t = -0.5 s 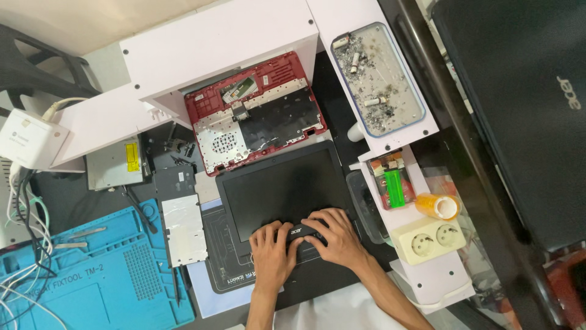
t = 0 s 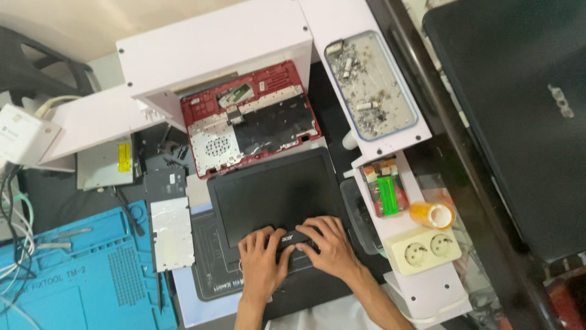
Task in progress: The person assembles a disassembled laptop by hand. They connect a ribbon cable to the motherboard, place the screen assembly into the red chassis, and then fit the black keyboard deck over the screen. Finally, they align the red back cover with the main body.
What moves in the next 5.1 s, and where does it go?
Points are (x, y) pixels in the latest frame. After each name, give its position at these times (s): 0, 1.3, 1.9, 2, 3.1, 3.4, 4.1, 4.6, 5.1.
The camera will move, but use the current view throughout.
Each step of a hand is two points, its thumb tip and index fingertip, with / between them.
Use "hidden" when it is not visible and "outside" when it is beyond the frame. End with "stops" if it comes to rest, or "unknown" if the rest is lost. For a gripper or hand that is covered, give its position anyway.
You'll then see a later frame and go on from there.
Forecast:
black Acer screen bezel: (274, 204) (281, 212) (284, 209) (284, 209) (278, 211) stops
left hand: (291, 244)/(283, 230) (300, 252)/(285, 240) (304, 252)/(288, 240) (304, 251)/(289, 238) (298, 250)/(284, 237) (297, 251)/(285, 236) (298, 255)/(286, 240) (291, 253)/(284, 235) (290, 253)/(282, 235)
right hand: (299, 246)/(299, 228) (307, 250)/(309, 231) (309, 249)/(312, 231) (309, 248)/(310, 231) (304, 254)/(304, 230) stops

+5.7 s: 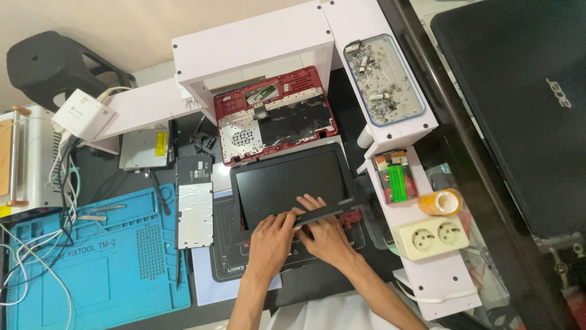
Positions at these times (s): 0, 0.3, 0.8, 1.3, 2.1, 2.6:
left hand: (297, 225)/(291, 214) (295, 225)/(293, 209) (299, 211)/(292, 200) (275, 207)/(263, 197) (239, 181)/(229, 188) (236, 173)/(231, 181)
right hand: (300, 230)/(297, 212) (295, 228)/(291, 200) (296, 206)/(294, 183) (285, 193)/(290, 166) stops

